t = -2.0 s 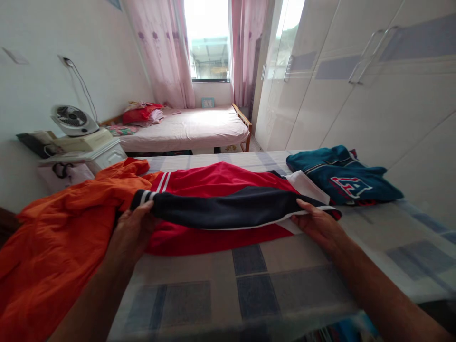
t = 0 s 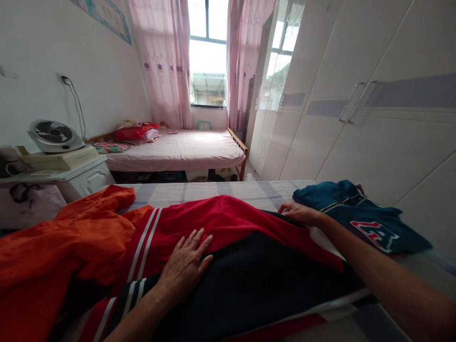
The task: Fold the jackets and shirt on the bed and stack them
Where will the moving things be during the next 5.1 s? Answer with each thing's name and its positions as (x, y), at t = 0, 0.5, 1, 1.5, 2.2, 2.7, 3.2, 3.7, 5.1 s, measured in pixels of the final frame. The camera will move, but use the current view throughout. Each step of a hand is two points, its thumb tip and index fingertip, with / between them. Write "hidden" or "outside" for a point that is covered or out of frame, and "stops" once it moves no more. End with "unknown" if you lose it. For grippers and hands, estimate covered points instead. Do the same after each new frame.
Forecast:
red, navy and white jacket: (232, 256) (227, 258) (230, 258) (235, 249) (225, 253) (227, 258) (244, 265) (246, 298) (233, 264)
left hand: (210, 256)/(213, 236) (210, 256)/(214, 236) (211, 257)/(213, 237) (209, 257)/(213, 233) (209, 255)/(211, 239) outside/(176, 313) outside/(160, 308) (167, 293)/(178, 268) (172, 223)/(174, 221)
right hand: (282, 218)/(276, 217) (277, 237)/(267, 237) (270, 233)/(264, 235) (280, 173)/(276, 172) (310, 221)/(307, 207) (354, 279)/(323, 257) (387, 267)/(362, 251) (344, 267)/(322, 247) (269, 197)/(265, 194)

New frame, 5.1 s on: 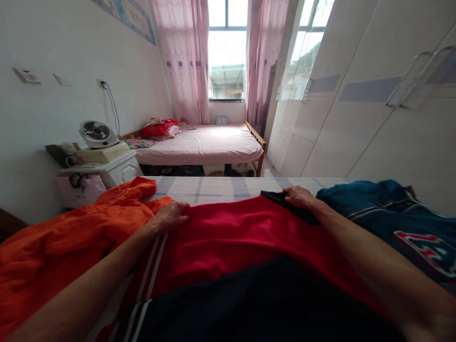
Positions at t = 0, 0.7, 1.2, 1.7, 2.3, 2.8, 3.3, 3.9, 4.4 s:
red, navy and white jacket: (246, 261) (254, 297) (245, 294) (248, 305) (245, 292) (246, 304) (239, 297) (227, 290) (266, 327)
left hand: (187, 215)/(189, 213) (168, 283)/(174, 260) (159, 246)/(164, 247) (148, 251)/(154, 244) (156, 263)/(178, 246) (152, 257)/(173, 239) (153, 265)/(169, 244) outside/(323, 302) (308, 287)/(308, 274)
right hand: (288, 195)/(283, 192) (340, 247)/(325, 236) (291, 206)/(287, 204) (408, 322)/(379, 283) (324, 232)/(331, 228) (342, 246)/(341, 243) (352, 245)/(344, 228) (361, 236)/(330, 238) (368, 240)/(334, 241)

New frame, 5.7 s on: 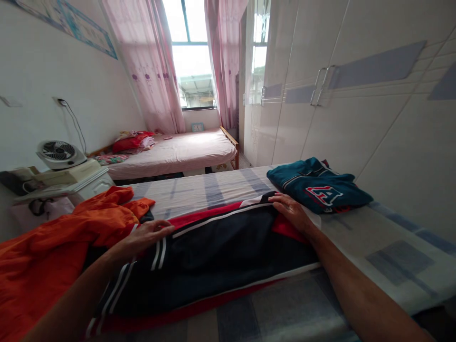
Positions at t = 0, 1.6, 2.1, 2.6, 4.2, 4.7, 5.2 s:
red, navy and white jacket: (217, 252) (222, 252) (218, 251) (128, 292) (345, 88) (313, 176) (312, 178)
left hand: (176, 224)/(174, 227) (237, 257)/(234, 236) (237, 247)/(237, 228) (83, 327)/(109, 322) unknown
right hand: (274, 204)/(268, 202) (299, 221)/(295, 218) unknown

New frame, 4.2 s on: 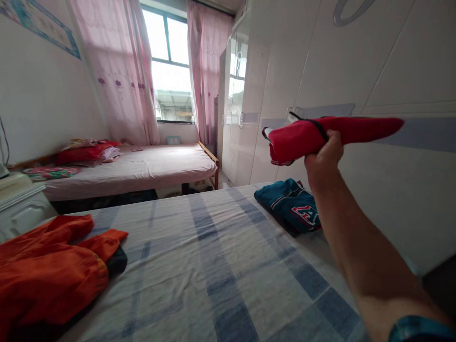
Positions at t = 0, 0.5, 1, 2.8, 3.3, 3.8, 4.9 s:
red, navy and white jacket: (324, 133) (299, 198) (294, 196) stops
orange hooded jacket: (50, 266) (50, 266) (50, 266) (183, 311) (153, 340) (198, 252) (200, 315)
right hand: (326, 135)/(328, 129) (291, 191)/(286, 188) (242, 238)/(240, 232) (237, 215)/(242, 191) (267, 215)/(263, 212) (284, 170)/(282, 156) (299, 251)/(293, 250)

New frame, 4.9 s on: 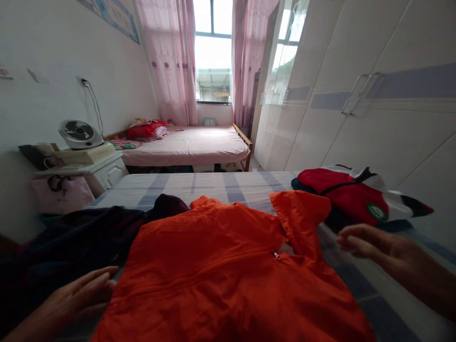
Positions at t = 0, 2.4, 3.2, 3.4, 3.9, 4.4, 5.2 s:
orange hooded jacket: (232, 271) (251, 242) (237, 227) (233, 222) (235, 218) (236, 221) (236, 223)
left hand: (110, 271)/(115, 273) (168, 239)/(168, 237) (172, 174)/(172, 176) (172, 182)/(170, 176) (163, 242)/(162, 241) (162, 235)/(158, 233) (174, 260)/(182, 240)
right hand: (348, 247)/(338, 244) (341, 267)/(338, 261) (278, 185)/(276, 186) (269, 183)/(268, 177) (282, 236)/(281, 229) (288, 220)/(287, 222) (275, 235)/(274, 239)

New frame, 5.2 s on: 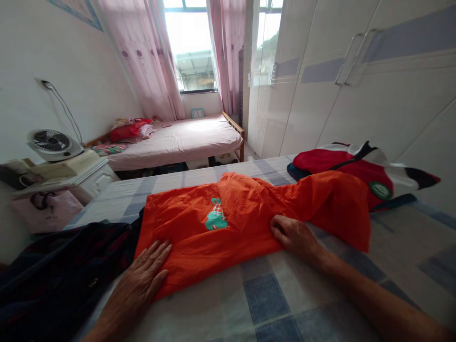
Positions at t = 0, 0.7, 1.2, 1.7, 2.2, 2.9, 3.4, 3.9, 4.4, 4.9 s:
orange hooded jacket: (232, 220) (236, 217) (231, 218) (234, 224) (233, 227) (233, 228) (222, 229) (223, 228) (228, 225) (227, 224)
left hand: (166, 271)/(174, 248) (235, 177)/(231, 183) (193, 218)/(195, 210) (204, 281)/(208, 247) (172, 270)/(186, 261) (217, 236)/(225, 221) (221, 243)/(227, 221) (223, 243)/(226, 220) (223, 243)/(227, 222) (204, 217)/(209, 207)
right hand: (274, 228)/(273, 232) (274, 230)/(272, 233) (274, 229)/(272, 231) (279, 229)/(276, 225) (272, 238)/(268, 240) (253, 179)/(257, 178) (249, 205)/(245, 207) (243, 176)/(240, 177) (249, 160)/(243, 153) (255, 177)/(256, 173)

